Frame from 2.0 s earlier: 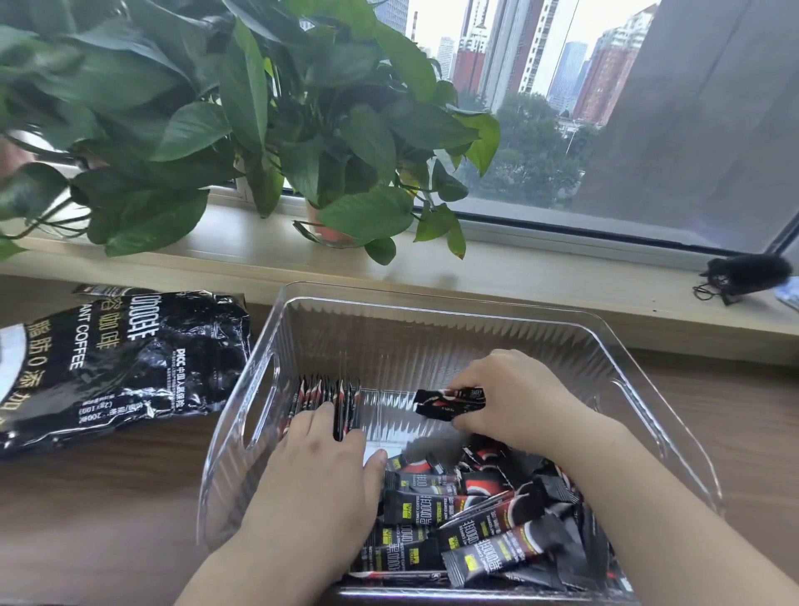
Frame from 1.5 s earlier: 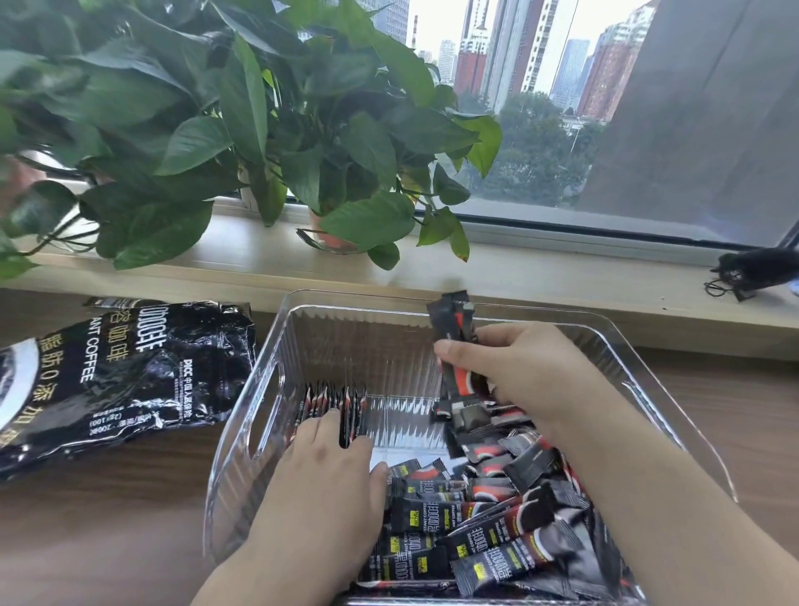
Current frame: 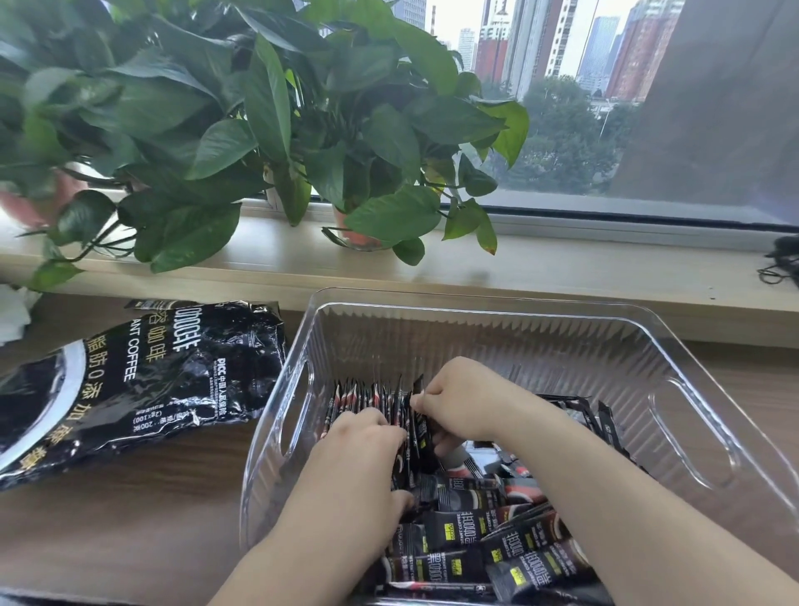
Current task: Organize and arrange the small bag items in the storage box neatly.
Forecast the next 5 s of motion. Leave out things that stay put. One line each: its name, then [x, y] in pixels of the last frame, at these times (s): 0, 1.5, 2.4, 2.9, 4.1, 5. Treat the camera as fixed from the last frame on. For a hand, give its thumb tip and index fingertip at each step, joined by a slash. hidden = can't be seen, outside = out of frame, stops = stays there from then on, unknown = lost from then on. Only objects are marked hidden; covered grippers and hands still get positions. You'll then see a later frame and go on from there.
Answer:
bunch of black coffee sachets: hidden hidden hidden hidden [516, 434] [482, 397]
left hand: [423, 480]/[410, 430] [429, 441]/[408, 414] [433, 441]/[424, 366] [417, 449]/[430, 410] [410, 439]/[429, 401] [416, 444]/[435, 405]
right hand: [413, 391]/[439, 417] [422, 417]/[438, 432] [425, 419]/[428, 414] [451, 419]/[431, 398] [547, 427]/[532, 436] [468, 379]/[492, 387]

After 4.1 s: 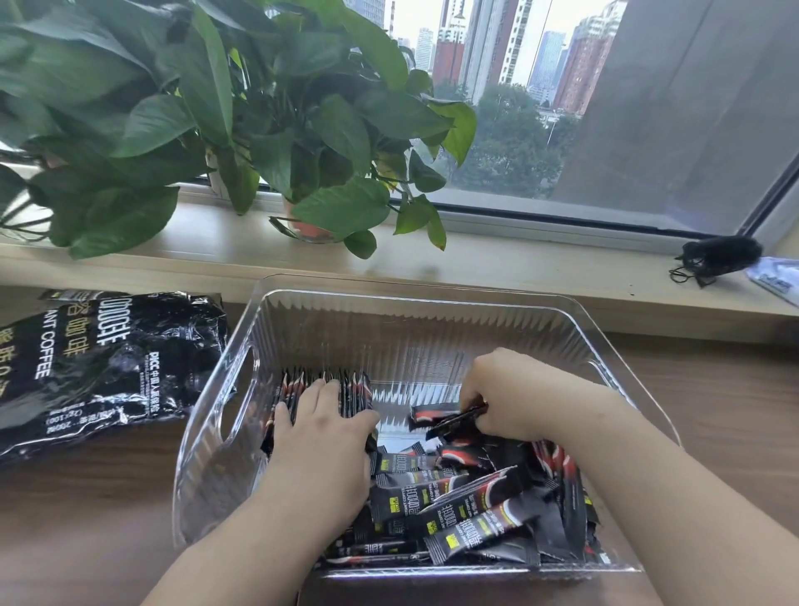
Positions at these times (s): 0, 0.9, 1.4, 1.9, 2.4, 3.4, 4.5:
bunch of black coffee sachets: [459, 420] [427, 385] [419, 389] [394, 413] [385, 405] [398, 419] hidden
left hand: [357, 429]/[377, 391] [363, 433]/[383, 395] [367, 427]/[382, 388] [377, 417]/[381, 374] [396, 430]/[387, 387] [406, 444]/[396, 390] [407, 438]/[400, 395]
right hand: [487, 412]/[474, 421] [415, 369]/[436, 375] [411, 386]/[426, 388] [386, 404]/[413, 419] [384, 408]/[392, 409] [408, 411]/[411, 431] [406, 414]/[435, 408]

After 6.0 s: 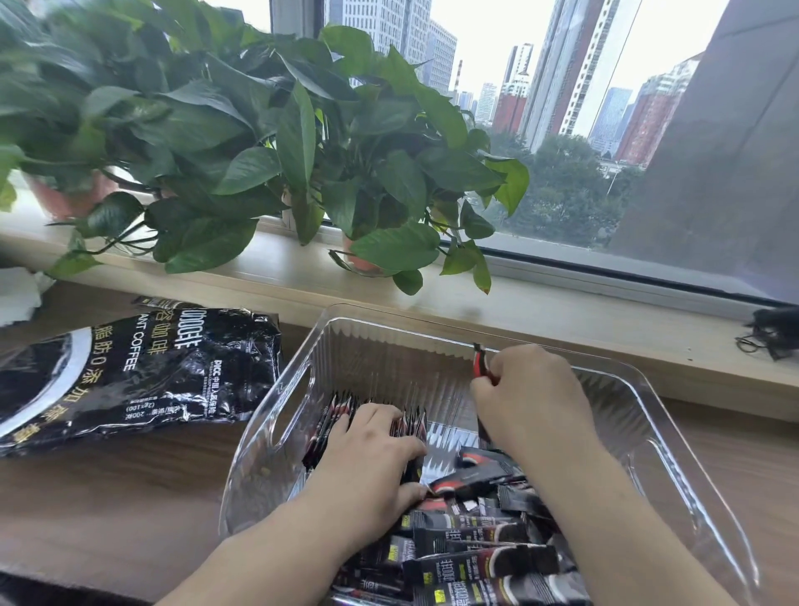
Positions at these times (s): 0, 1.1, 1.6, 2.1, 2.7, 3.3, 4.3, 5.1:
black and red coffee sachet: [481, 387] [428, 450] hidden hidden hidden hidden hidden hidden
bunch of black coffee sachets: hidden hidden hidden hidden [546, 501] [542, 503] [499, 404] [448, 449]
left hand: [433, 476]/[429, 432] [435, 478]/[439, 412] [440, 485]/[440, 440] [452, 459]/[439, 445] [435, 459]/[439, 444] [433, 457]/[444, 438] [437, 457]/[444, 437] [458, 484]/[437, 450]
right hand: [487, 381]/[496, 402] [426, 454]/[426, 453] [456, 451]/[457, 423] [517, 521]/[510, 424] [547, 509]/[535, 489] [548, 517]/[541, 501] [489, 414]/[488, 426] [435, 440]/[447, 450]

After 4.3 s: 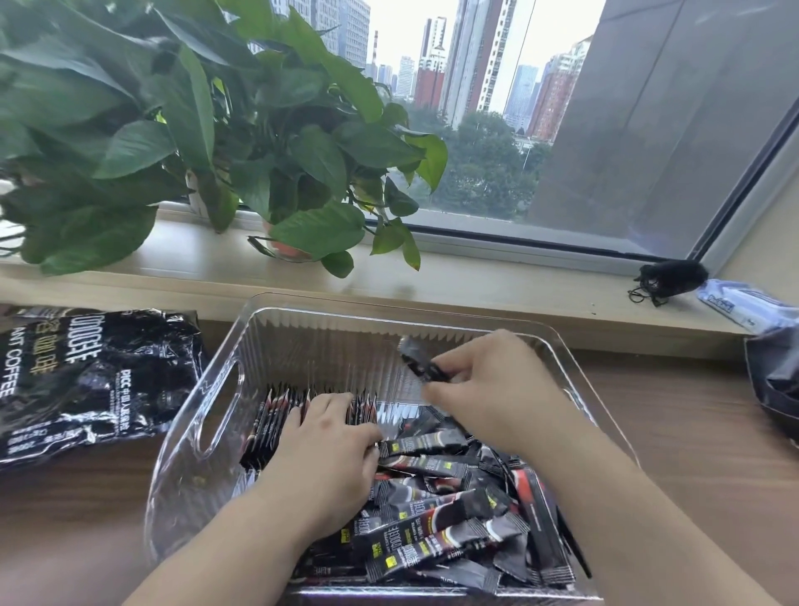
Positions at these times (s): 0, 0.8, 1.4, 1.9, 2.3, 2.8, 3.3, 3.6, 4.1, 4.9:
bunch of black coffee sachets: [433, 375] [391, 424] [383, 420] [386, 436] hidden hidden hidden hidden hidden hidden
bunch of black coffee sachets: hidden hidden hidden hidden hidden [424, 446] [417, 451] [415, 461] [433, 448] [397, 426]
left hand: [380, 434]/[386, 413] [403, 456]/[381, 427] [395, 457]/[384, 404] [401, 464]/[403, 403] [395, 461]/[401, 407] [406, 451]/[398, 417] [402, 450]/[395, 415] [398, 442]/[394, 415] [391, 435]/[394, 411] [412, 456]/[395, 422]
right hand: [425, 385]/[425, 396] [378, 418]/[391, 425] [379, 410]/[391, 432] [372, 428]/[385, 439] [377, 434]/[385, 443] [440, 459]/[426, 426] [418, 446]/[435, 441] [418, 464]/[442, 455] [467, 448]/[475, 447] [388, 416]/[410, 420]

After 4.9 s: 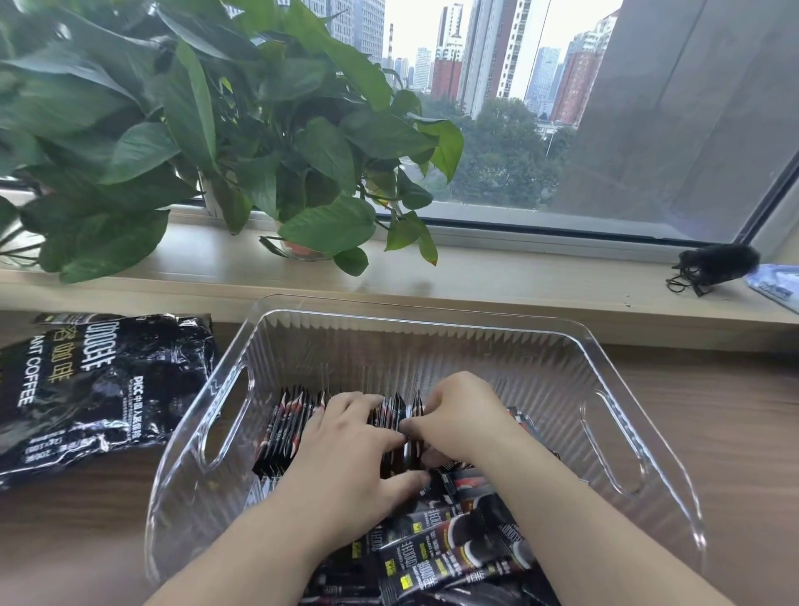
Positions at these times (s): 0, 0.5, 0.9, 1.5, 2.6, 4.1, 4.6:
left hand: [429, 465]/[411, 427] [426, 470]/[408, 407] [435, 480]/[419, 415] [420, 475]/[410, 424] [429, 464]/[428, 407] [428, 457]/[425, 427] [426, 462]/[425, 429]
right hand: [403, 421]/[427, 425] [412, 422]/[416, 440] [409, 427]/[415, 438] [412, 430]/[416, 412] [425, 434]/[415, 424] [457, 454]/[440, 420] [459, 462]/[459, 453]

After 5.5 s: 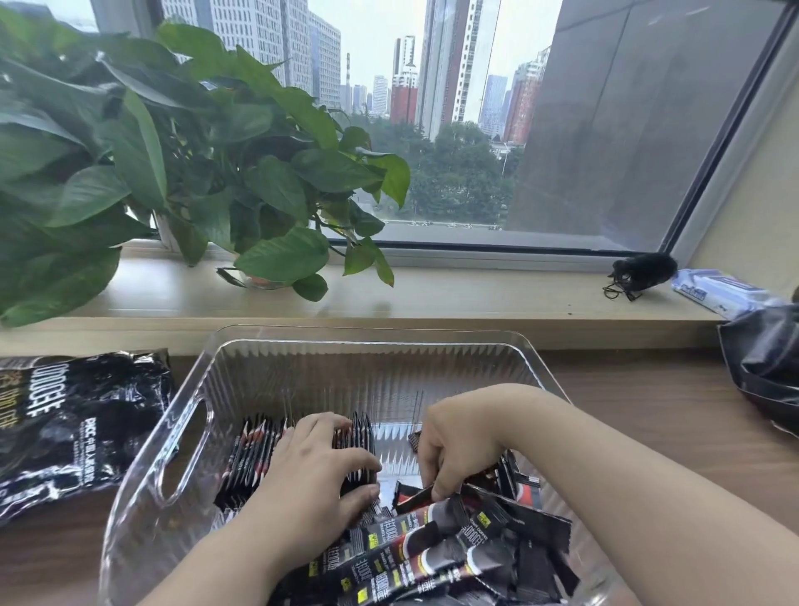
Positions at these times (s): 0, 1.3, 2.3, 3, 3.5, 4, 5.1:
bunch of black coffee sachets: [431, 492] [424, 432] [393, 445] [381, 457] [378, 456] [380, 450] hidden
left hand: [386, 476]/[385, 451] [385, 477]/[386, 451] [385, 481]/[388, 448] [392, 490]/[380, 450] [390, 485]/[376, 432] [393, 481]/[379, 421] [392, 477]/[393, 441]
right hand: [430, 492]/[428, 492] [427, 421]/[447, 421] [395, 433]/[408, 444] [370, 436]/[388, 445] [369, 436]/[385, 447] [374, 430]/[386, 446] [404, 428]/[409, 428]

